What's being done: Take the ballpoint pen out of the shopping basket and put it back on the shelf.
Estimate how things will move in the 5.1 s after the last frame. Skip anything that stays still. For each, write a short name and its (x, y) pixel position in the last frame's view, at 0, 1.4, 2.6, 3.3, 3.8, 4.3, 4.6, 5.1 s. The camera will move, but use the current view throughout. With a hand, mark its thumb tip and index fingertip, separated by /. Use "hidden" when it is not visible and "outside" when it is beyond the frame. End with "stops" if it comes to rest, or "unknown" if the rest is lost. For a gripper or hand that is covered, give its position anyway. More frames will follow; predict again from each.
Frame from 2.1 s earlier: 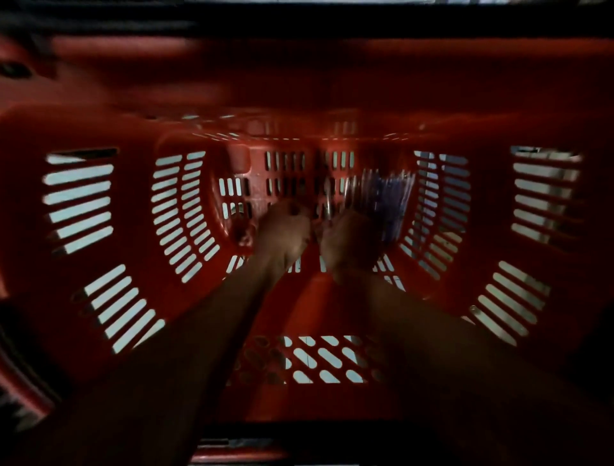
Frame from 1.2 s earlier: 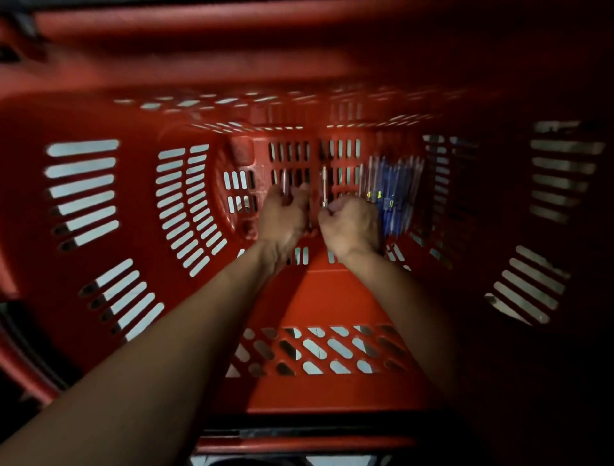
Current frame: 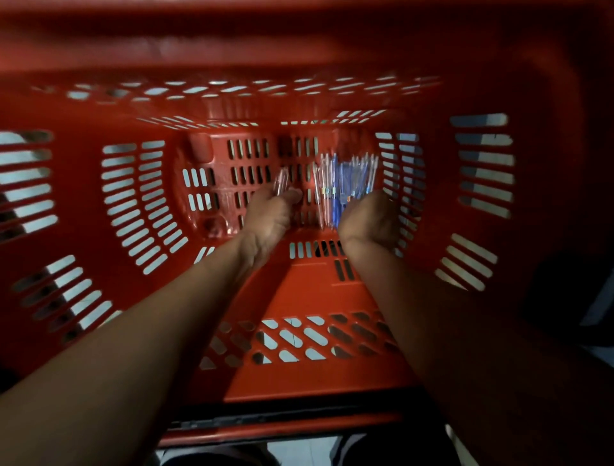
bunch of ballpoint pens: (280, 187) (277, 191) (274, 194) (266, 202) (265, 196) (265, 226) (209, 308) hidden
left hand: (298, 194)/(301, 198) (296, 203)/(300, 204) (301, 187)/(298, 199) (291, 194)/(280, 211) (291, 184)/(286, 206) (300, 208)/(290, 224) (267, 274)/(263, 313) unknown
right hand: (362, 198)/(372, 198) (350, 196)/(356, 202) (348, 185)/(350, 192) unknown

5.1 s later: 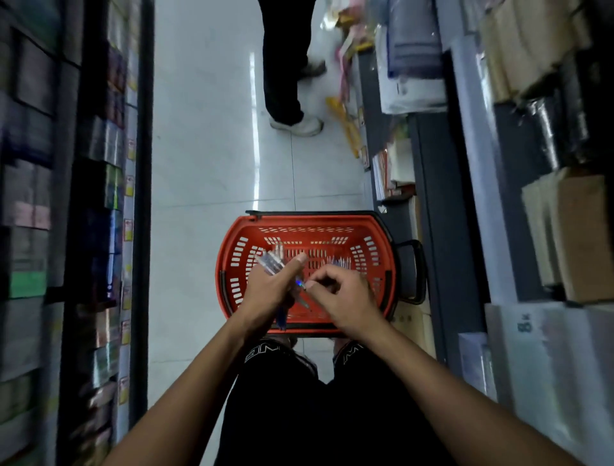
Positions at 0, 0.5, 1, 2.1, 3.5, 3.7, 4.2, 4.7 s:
bunch of ballpoint pens: (278, 277) (238, 313) (309, 428) outside outside outside outside outside
left hand: (307, 254)/(300, 279) (274, 299)/(280, 304) (349, 459)/(321, 452) outside unknown
right hand: (308, 283)/(310, 289) (269, 347)/(271, 350) outside outside unknown

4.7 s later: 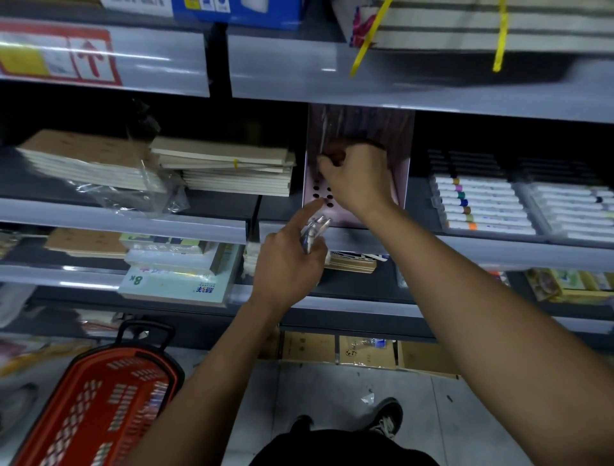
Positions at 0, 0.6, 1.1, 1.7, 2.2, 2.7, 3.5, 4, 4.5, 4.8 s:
bunch of ballpoint pens: (314, 233) (297, 250) (312, 239) (316, 230) (316, 232) (315, 233) (300, 254) (304, 237) (291, 220) (303, 222)
white ballpoint pen: hidden (304, 251) (332, 207) (361, 159) (341, 143) (336, 145) stops
blue ballpoint pen: hidden hidden hidden hidden hidden hidden (300, 272) (319, 269) (350, 213) (371, 158)
left hand: (318, 238)/(321, 199) (323, 213)/(323, 248) (347, 239)/(348, 257) (324, 235)/(323, 198) (323, 239)/(326, 197) (322, 239)/(326, 202) (299, 235)/(315, 249) (312, 231)/(327, 235) (303, 220)/(306, 235) (296, 217)/(315, 232)
right hand: (322, 153)/(322, 159) (328, 226)/(321, 224) (332, 262)/(327, 250) (358, 161)/(360, 160) (349, 151)/(352, 169) (331, 158)/(336, 169) (323, 257)/(317, 255) (320, 251)/(320, 247) (348, 204)/(356, 205) (375, 145)/(386, 152)

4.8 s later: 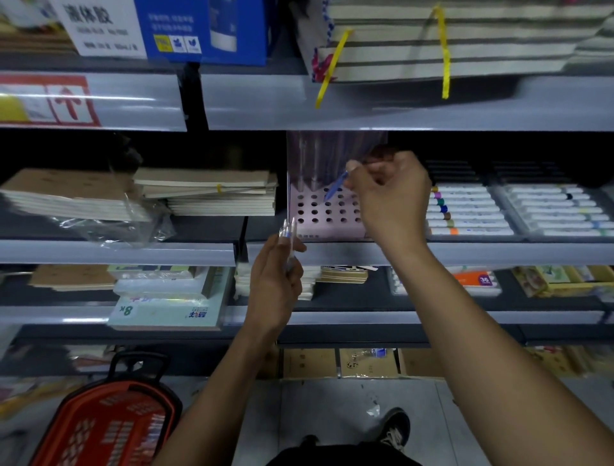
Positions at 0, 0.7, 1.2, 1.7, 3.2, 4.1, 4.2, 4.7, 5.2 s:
bunch of ballpoint pens: (289, 240) (293, 230) (280, 229) (282, 229) (290, 237) hidden hidden hidden hidden
blue ballpoint pen: (349, 175) (331, 170) (329, 164) stops
blue ballpoint pen: hidden hidden hidden (298, 246) (342, 166) stops
pink ballpoint pen: hidden hidden hidden hidden hidden (310, 234) (313, 236) (351, 202) (373, 165)
pink ballpoint pen: hidden hidden hidden hidden hidden (285, 233) (288, 235) (299, 240) (302, 244)
left hand: (282, 237)/(301, 249) (294, 232)/(304, 235) (290, 237)/(288, 252) (294, 237)/(297, 233) (291, 249)/(297, 222) (296, 236)/(305, 238) (299, 238)/(306, 239) (301, 241)/(308, 222) (304, 251)/(307, 219)
right hand: (352, 162)/(363, 168) (344, 173)/(348, 189) (337, 182)/(335, 182) (304, 245)/(298, 239) (354, 167)/(350, 181) (307, 242)/(305, 234) (310, 242)/(309, 238) (357, 193)/(357, 188) (390, 166)/(403, 182)

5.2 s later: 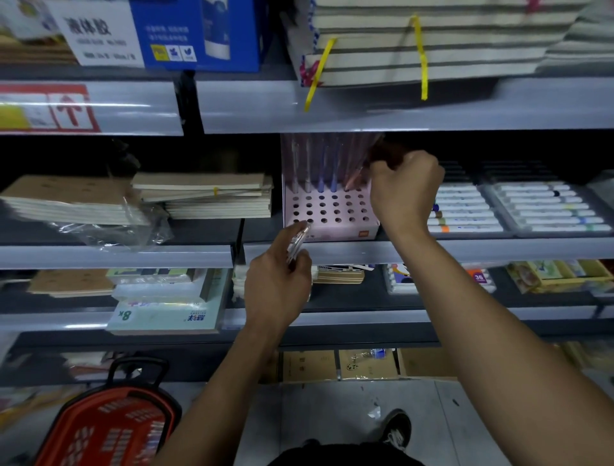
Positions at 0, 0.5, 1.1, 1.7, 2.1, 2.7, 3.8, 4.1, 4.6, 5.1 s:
pink ballpoint pen: (365, 165) (352, 173) (350, 165) (350, 165) (350, 165) (350, 165) (350, 165) (350, 165) (350, 165) hidden
pink ballpoint pen: (297, 244) (297, 246) (299, 234) (339, 229) (381, 171) (370, 166) (365, 165) (365, 165) (365, 165) hidden
left hand: (300, 251)/(302, 219) (303, 253)/(305, 220) (298, 251)/(318, 242) (316, 261)/(322, 226) (306, 264)/(309, 223) (305, 267)/(309, 223) (302, 266)/(305, 228) (294, 284)/(296, 264) (276, 365)/(268, 350) outside/(155, 462)
right hand: (381, 167)/(393, 181) (368, 169)/(366, 179) (325, 232)/(319, 232) (346, 224)/(346, 223) (393, 163)/(389, 166) (391, 168)/(402, 184) (366, 184)/(362, 190) (344, 258)/(342, 261) (315, 348)/(316, 347) (221, 416)/(225, 416)

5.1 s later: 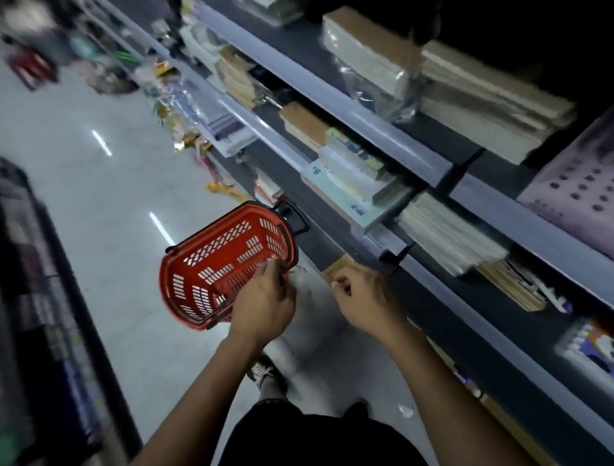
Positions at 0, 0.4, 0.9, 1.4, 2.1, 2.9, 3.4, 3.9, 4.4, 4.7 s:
pink ballpoint pen: hidden hidden hidden hidden (258, 275) (241, 281) (238, 279) (240, 278) (244, 274) (244, 272)
pink ballpoint pen: hidden hidden hidden hidden hidden (255, 274) (243, 279) (243, 278) (248, 274) (246, 272)
blue ballpoint pen: hidden hidden hidden hidden hidden hidden (260, 263) (262, 264) (248, 267) (244, 270)
left hand: (292, 282)/(288, 269) (198, 248)/(193, 238) (203, 248)/(200, 246) (238, 269)/(241, 266) (248, 281)/(253, 282) (243, 280)/(248, 281) (239, 270)/(243, 273) (242, 269)/(246, 273) (247, 269)/(251, 270) (241, 265)/(250, 268)
right hand: (336, 284)/(338, 287) (231, 252)/(236, 254) (235, 238)/(237, 243) (262, 263)/(259, 264) (260, 274)/(266, 275) (256, 276)/(261, 278) (261, 269)/(260, 272) (262, 264)/(263, 262) (249, 266)/(248, 263) (259, 260)/(259, 260)

